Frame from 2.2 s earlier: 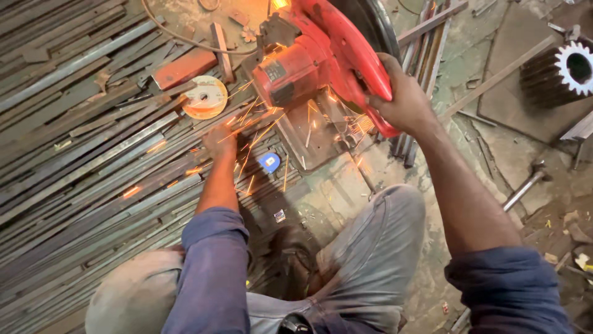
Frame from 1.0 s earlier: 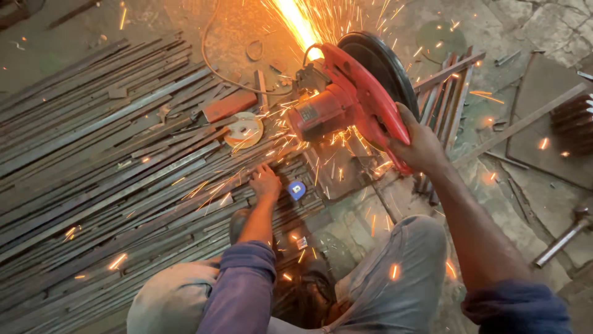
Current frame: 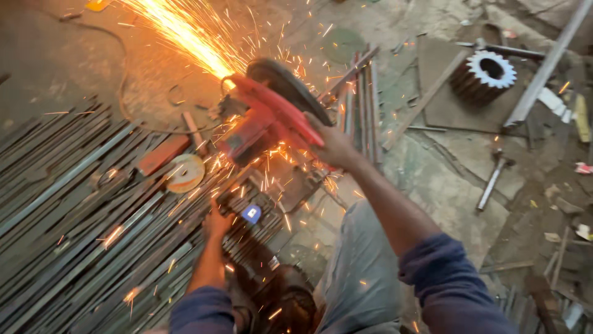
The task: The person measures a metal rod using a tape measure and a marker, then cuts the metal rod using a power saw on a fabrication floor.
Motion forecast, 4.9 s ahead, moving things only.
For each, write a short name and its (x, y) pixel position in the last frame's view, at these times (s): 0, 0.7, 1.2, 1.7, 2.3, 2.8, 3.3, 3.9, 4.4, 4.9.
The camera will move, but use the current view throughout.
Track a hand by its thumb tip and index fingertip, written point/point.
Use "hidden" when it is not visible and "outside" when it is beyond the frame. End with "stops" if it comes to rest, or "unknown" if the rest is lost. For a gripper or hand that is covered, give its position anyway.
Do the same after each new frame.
red chop saw: (271, 113) (271, 123) (269, 124) (260, 106) (258, 94) (249, 96) (247, 91) (247, 90) (244, 83) (248, 83)
long metal bar: (213, 199) (234, 204) hidden hidden (320, 178) stops
left hand: (235, 214)/(210, 196) (271, 198)/(263, 189) (321, 174)/(312, 141) (334, 120)/(308, 88) (311, 86)/(285, 56) (296, 73)/(269, 46) (295, 73)/(268, 47) (297, 72)/(270, 45) (296, 66)/(268, 39) (307, 55)/(268, 32)
right hand: (310, 147)/(308, 111) (317, 156)/(315, 122) (324, 180)/(334, 147) (372, 195)/(381, 172) (371, 208)/(377, 187) (369, 206)/(374, 186) (368, 207)/(373, 186) (367, 206)/(372, 186) (367, 204)/(372, 185) (371, 201)/(375, 183)

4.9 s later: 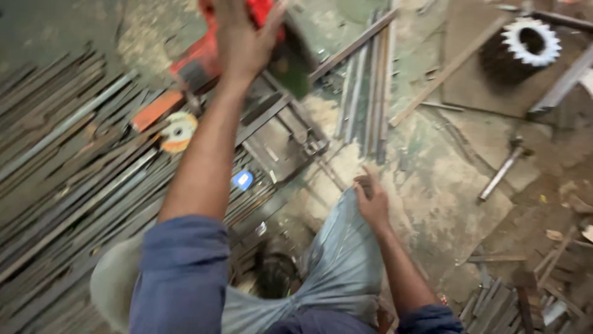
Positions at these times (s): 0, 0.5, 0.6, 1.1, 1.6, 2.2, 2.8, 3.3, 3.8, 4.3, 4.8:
red chop saw: (232, 42) (237, 34) (234, 33) (223, 20) outside outside outside (214, 38) stops
blue tape measure: (242, 179) (242, 179) (242, 179) (242, 179) (242, 179) (242, 179) (242, 179) (242, 179) (242, 186) (237, 194) (241, 189)
short metal bar: (353, 45) (353, 45) (353, 45) (353, 45) (353, 45) (348, 11) (379, 66) (379, 66) hidden hidden hidden
white chalk marker: (271, 153) (271, 153) (271, 153) (271, 153) (271, 153) (271, 153) (271, 153) (271, 153) (274, 152) (300, 194) (295, 202)
left hand: (283, 7)/outside (300, 11)/outside (299, 12)/outside (278, 6)/outside outside outside outside (256, 88)/(236, 73) (252, 198)/(240, 180) (243, 195)/(228, 178) (237, 182)/(230, 173)
right hand: (357, 184)/(363, 165) (358, 187)/(364, 170) (357, 186)/(363, 169) (372, 178)/(372, 165) (355, 102)/(349, 99) (333, 73)/(321, 65) (390, 123)/(388, 119) (284, 162)/(280, 151) (276, 169)/(275, 160) (304, 201)/(295, 186) (298, 205)/(288, 193)

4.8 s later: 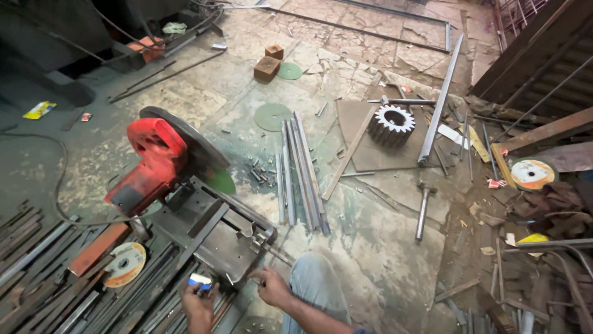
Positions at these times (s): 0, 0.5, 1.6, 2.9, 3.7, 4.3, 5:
blue tape measure: (200, 282) (216, 279) (225, 284) (235, 293) (237, 288) (242, 289) (242, 290)
left hand: (196, 277)/(189, 270) (206, 264)/(212, 261) (220, 270)/(225, 267) (236, 273)/(236, 268) (238, 267)/(238, 264) (244, 272)/(242, 268) (245, 273)/(240, 263)
right hand: (261, 285)/(249, 276) (260, 284)/(249, 274) (258, 284)/(249, 274) (254, 283)/(248, 278) (249, 280)/(248, 279) (247, 286)/(246, 278) (245, 293)/(246, 277)

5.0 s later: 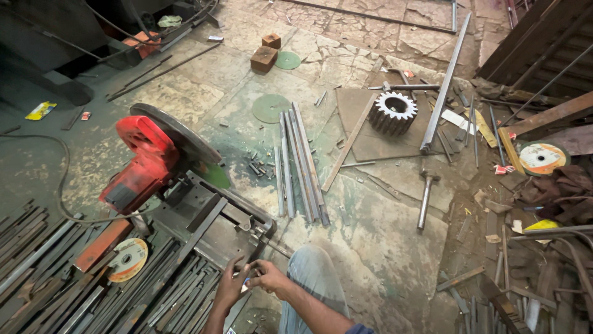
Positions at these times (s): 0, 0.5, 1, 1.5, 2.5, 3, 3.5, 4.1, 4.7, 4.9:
blue tape measure: (245, 283) (246, 282) (250, 283) (201, 263) (85, 329) outside (87, 328) (157, 285) (179, 272) (162, 303)
long metal bar: (176, 262) (176, 262) (176, 262) (176, 262) (176, 262) (172, 273) (198, 247) (174, 298) stops
left hand: (247, 266)/(242, 257) (249, 269)/(244, 257) (253, 271)/(252, 262) (214, 262)/(208, 255) (99, 326)/(100, 324) (83, 330)/(82, 332) (97, 319)/(96, 321) (161, 279)/(158, 281) (179, 278)/(180, 274) (162, 303)/(163, 302)
right hand: (247, 286)/(248, 270) (247, 285)/(249, 271) (249, 278)/(250, 267) (378, 170)/(375, 174) (275, 224)/(273, 219) (157, 282)/(166, 277) (186, 249)/(191, 253) (221, 333)/(225, 329) (248, 333)/(245, 328) (251, 326)/(249, 319)

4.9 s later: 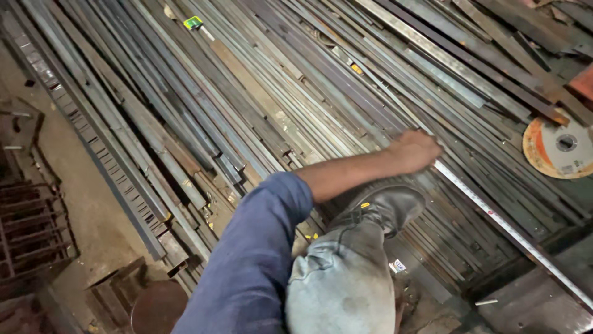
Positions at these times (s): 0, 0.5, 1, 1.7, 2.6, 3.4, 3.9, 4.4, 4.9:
blue tape measure: (428, 158) (416, 140) (425, 149) (426, 151) (437, 184) (423, 191) (446, 192) (455, 196) (501, 236)
left hand: (428, 160)/(429, 157) (423, 152)/(421, 141) (430, 159)/(428, 149) (431, 160)/(429, 152) (435, 188)/(436, 180) (425, 198)/(429, 194) (459, 183)/(460, 174) (387, 118)/(388, 122) (325, 85)/(326, 89)
right hand: (381, 263)/(388, 255) (401, 271)/(406, 270) (472, 213)/(478, 213) (473, 203)/(479, 201) (496, 278)/(506, 285) (402, 249)/(399, 244) (423, 205)/(474, 198) (444, 195)/(466, 179) (494, 247)/(503, 229)

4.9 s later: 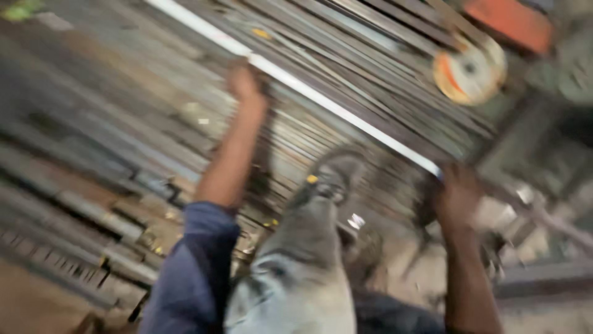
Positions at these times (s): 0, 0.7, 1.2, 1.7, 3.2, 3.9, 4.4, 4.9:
blue tape measure: (445, 176) (447, 174) (437, 178) (405, 178) (400, 196) stops
long metal bar: (334, 102) (334, 102) (334, 102) (334, 102) (345, 101) (360, 93) (356, 80) (373, 82)
left hand: (244, 56)/(246, 61) (243, 53)/(243, 55) (224, 46)/(226, 45) (280, 57)/(281, 56) (305, 94)/(314, 75) (349, 108)/(345, 93) (442, 119)/(440, 112) (448, 137)/(454, 117)
right hand: (440, 186)/(445, 168) (442, 180)/(447, 163) (430, 180)/(441, 169) (395, 178)/(407, 169) outside outside unknown

